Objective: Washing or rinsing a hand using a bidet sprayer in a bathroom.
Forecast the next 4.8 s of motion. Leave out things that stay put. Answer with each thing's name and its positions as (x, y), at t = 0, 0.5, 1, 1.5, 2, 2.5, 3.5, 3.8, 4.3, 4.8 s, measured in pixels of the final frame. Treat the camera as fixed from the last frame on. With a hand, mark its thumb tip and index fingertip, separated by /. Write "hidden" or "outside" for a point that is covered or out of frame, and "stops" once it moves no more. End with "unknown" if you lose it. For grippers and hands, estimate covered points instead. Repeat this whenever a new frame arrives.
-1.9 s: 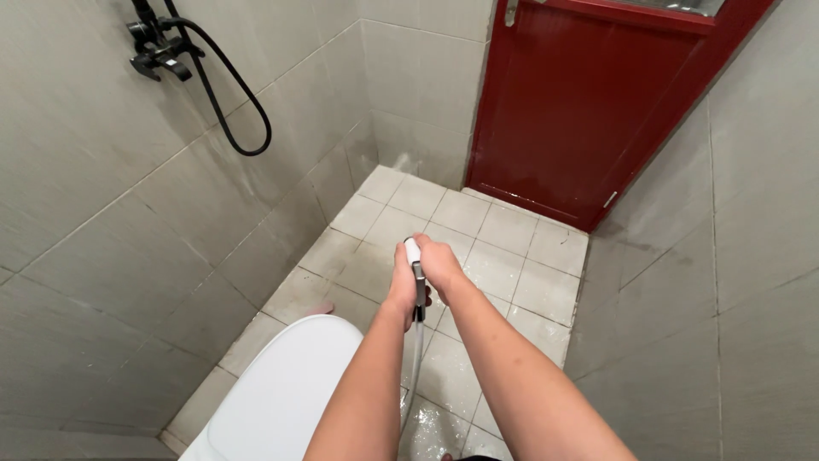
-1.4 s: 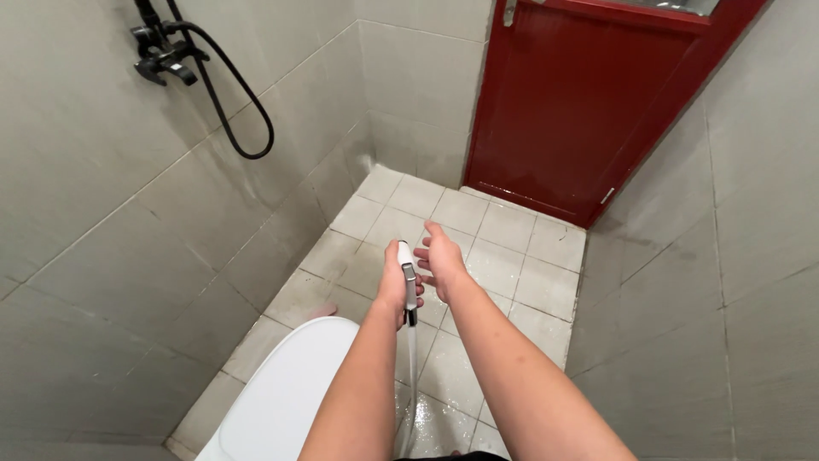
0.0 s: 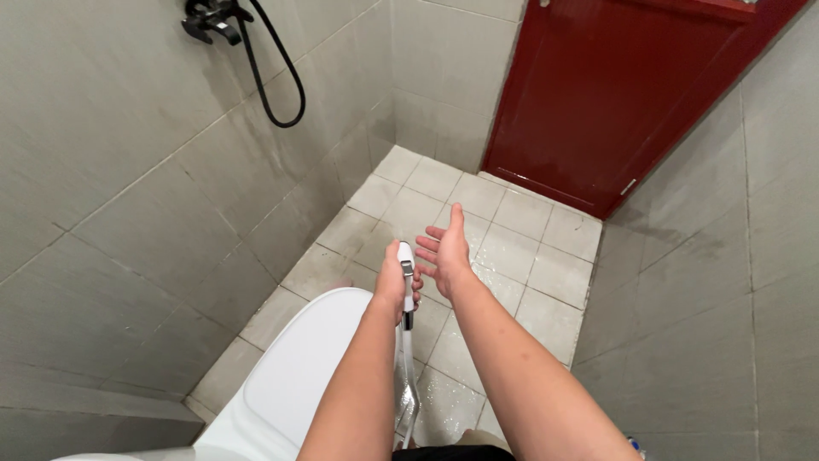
white and chrome bidet sprayer: (407, 280) (431, 276) (472, 283) (499, 306) (510, 309) (520, 332) (576, 360) (565, 357) (556, 346) (553, 346)
left hand: (395, 240)/(415, 274) (424, 234)/(441, 268) (465, 242)/(482, 267) (500, 266)/(512, 286) (513, 264)/(526, 286) (529, 289)/(539, 313) (596, 322)/(598, 352) (584, 318)/(590, 346) (567, 304)/(575, 330) (570, 305)/(577, 330)
right hand: (457, 205)/(428, 229) (503, 212)/(468, 232) (544, 227)/(504, 245) (585, 246)/(541, 261) (608, 248)/(559, 263) (639, 279)/(595, 289) (707, 319)/(654, 324) (702, 318)/(651, 321) stops

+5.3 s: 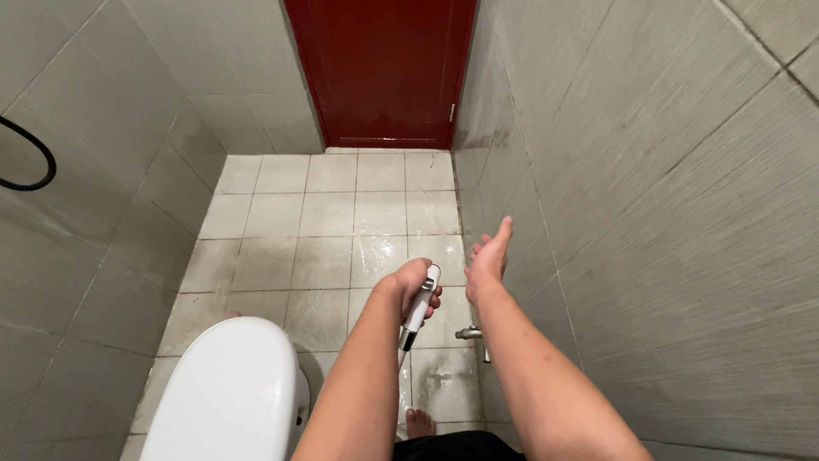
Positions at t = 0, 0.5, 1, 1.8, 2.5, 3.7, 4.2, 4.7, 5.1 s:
white and chrome bidet sprayer: (421, 302) (415, 298) (415, 299) (419, 301) (417, 294) (421, 286) (414, 286) (412, 299) (406, 308)
left hand: (429, 265)/(437, 284) (419, 259)/(429, 282) (421, 261)/(430, 285) (424, 262)/(432, 286) (416, 252)/(429, 272) (423, 242)/(436, 268) (413, 243)/(426, 265) (417, 260)/(426, 288) (407, 281)/(416, 291)
right hand: (508, 219)/(485, 236) (521, 218)/(486, 231) (526, 208)/(487, 220) (531, 214)/(496, 226) (531, 217)/(496, 228) (530, 216)/(495, 229) (526, 214)/(493, 227) (523, 215)/(490, 229) (519, 216)/(488, 230)

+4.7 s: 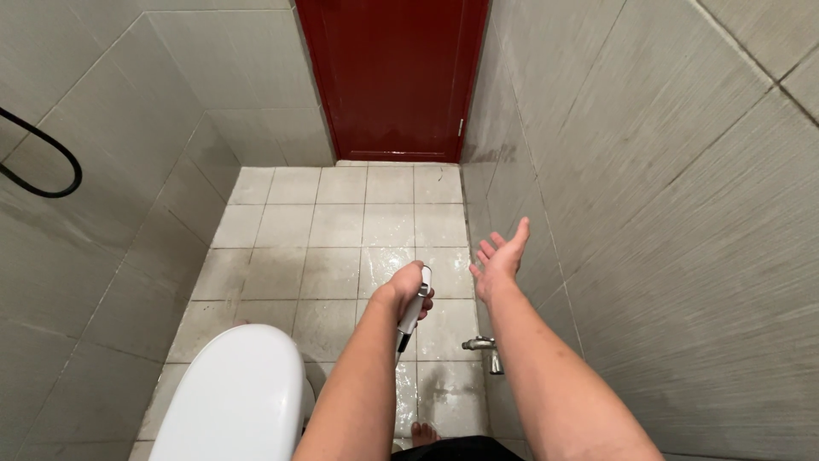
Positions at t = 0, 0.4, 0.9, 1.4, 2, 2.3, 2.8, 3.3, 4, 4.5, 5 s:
white and chrome bidet sprayer: (417, 303) (411, 313) (396, 310) (372, 298) (353, 296) (351, 291) (366, 307) (363, 303) (387, 294) stops
left hand: (422, 265)/(430, 293) (412, 286)/(421, 296) (392, 279)/(403, 288) (346, 275)/(366, 292) (317, 276)/(344, 296) (308, 268)/(328, 293) (360, 268)/(374, 282) (352, 262)/(366, 281) (391, 249)/(401, 274) (397, 250)/(406, 275) (396, 253)/(405, 284)
right hand: (526, 220)/(494, 235) (522, 221)/(492, 237) (499, 218)/(472, 234) (458, 213)/(436, 233) (438, 209)/(419, 229) (439, 206)/(419, 226) (444, 205)/(424, 226) (445, 205)/(425, 226) (444, 207)/(418, 229) (457, 202)/(426, 225) (482, 209)/(459, 228)

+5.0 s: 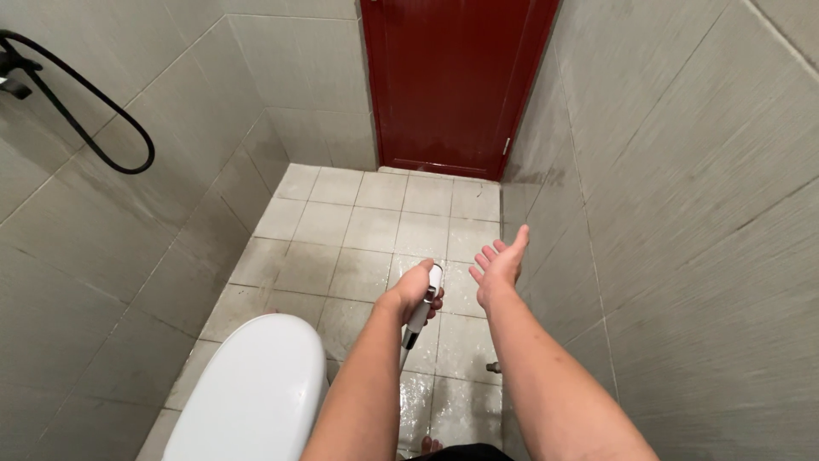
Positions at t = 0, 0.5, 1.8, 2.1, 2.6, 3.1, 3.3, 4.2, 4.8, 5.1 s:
white and chrome bidet sprayer: (425, 302) (430, 306) (396, 294) (374, 292) (390, 294) (413, 301) (419, 305) (448, 301) (445, 295) (439, 295)
left hand: (433, 261)/(439, 293) (438, 264)/(444, 297) (381, 252)/(402, 278) (355, 251)/(378, 275) (387, 251)/(400, 279) (422, 259)/(427, 285) (429, 262)/(433, 288) (458, 261)/(462, 287) (454, 252)/(458, 285) (445, 251)/(455, 279)
right hand: (525, 227)/(497, 243) (530, 235)/(504, 250) (492, 221)/(468, 236) (466, 213)/(443, 228) (477, 212)/(454, 228) (495, 216)/(471, 231) (504, 219)/(479, 233) (541, 235)/(510, 248) (541, 227)/(511, 241) (535, 225)/(504, 240)

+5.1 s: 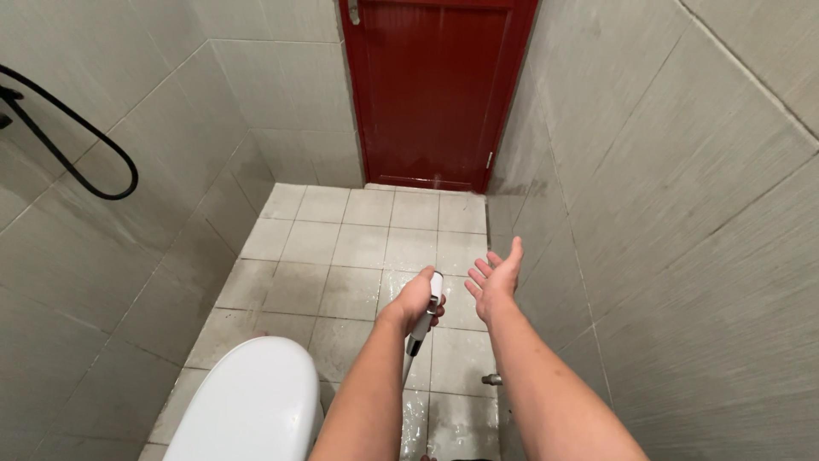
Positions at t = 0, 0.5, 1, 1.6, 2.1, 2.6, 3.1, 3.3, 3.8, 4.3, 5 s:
white and chrome bidet sprayer: (427, 311) (421, 306) (415, 303) (412, 285) (415, 297) (423, 307) (429, 311) stops
left hand: (431, 268)/(442, 295) (417, 261)/(433, 284) (409, 259)/(426, 280) (404, 243)/(422, 267) (417, 253)/(428, 285) (433, 265)/(439, 289) (443, 269)/(444, 298) (446, 268)/(450, 295) (447, 270)/(454, 290) (448, 272)/(455, 293) (450, 266)/(450, 295)
right hand: (518, 239)/(490, 254) (506, 234)/(475, 249) (498, 229)/(467, 244) (492, 217)/(459, 231) (493, 217)/(462, 233) (495, 221)/(464, 237) (500, 224)/(467, 242) (502, 226)/(469, 244) (505, 233)/(467, 252) (504, 232)/(469, 255) (501, 233)/(461, 253)

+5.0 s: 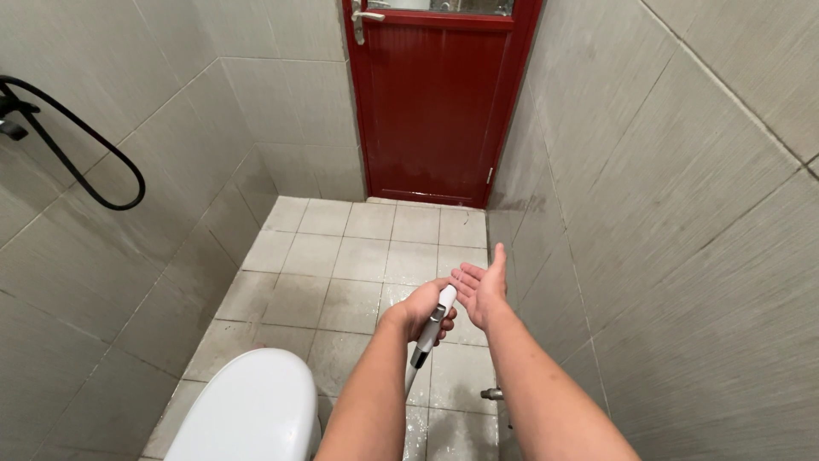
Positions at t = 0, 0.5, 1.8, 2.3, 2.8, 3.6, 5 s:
white and chrome bidet sprayer: (435, 323) (439, 315) (476, 317) (473, 323) (473, 326) (469, 330) (468, 336)
left hand: (451, 278)/(450, 307) (447, 272)/(454, 296) (476, 273)/(491, 304) (473, 280)/(488, 305) (473, 283)/(487, 306) stops
right hand: (501, 245)/(462, 265) (511, 244)/(467, 259) (488, 273)/(483, 283) (483, 279)/(478, 291) (482, 281)/(477, 292) (477, 285)/(474, 296) (480, 288)/(475, 295)

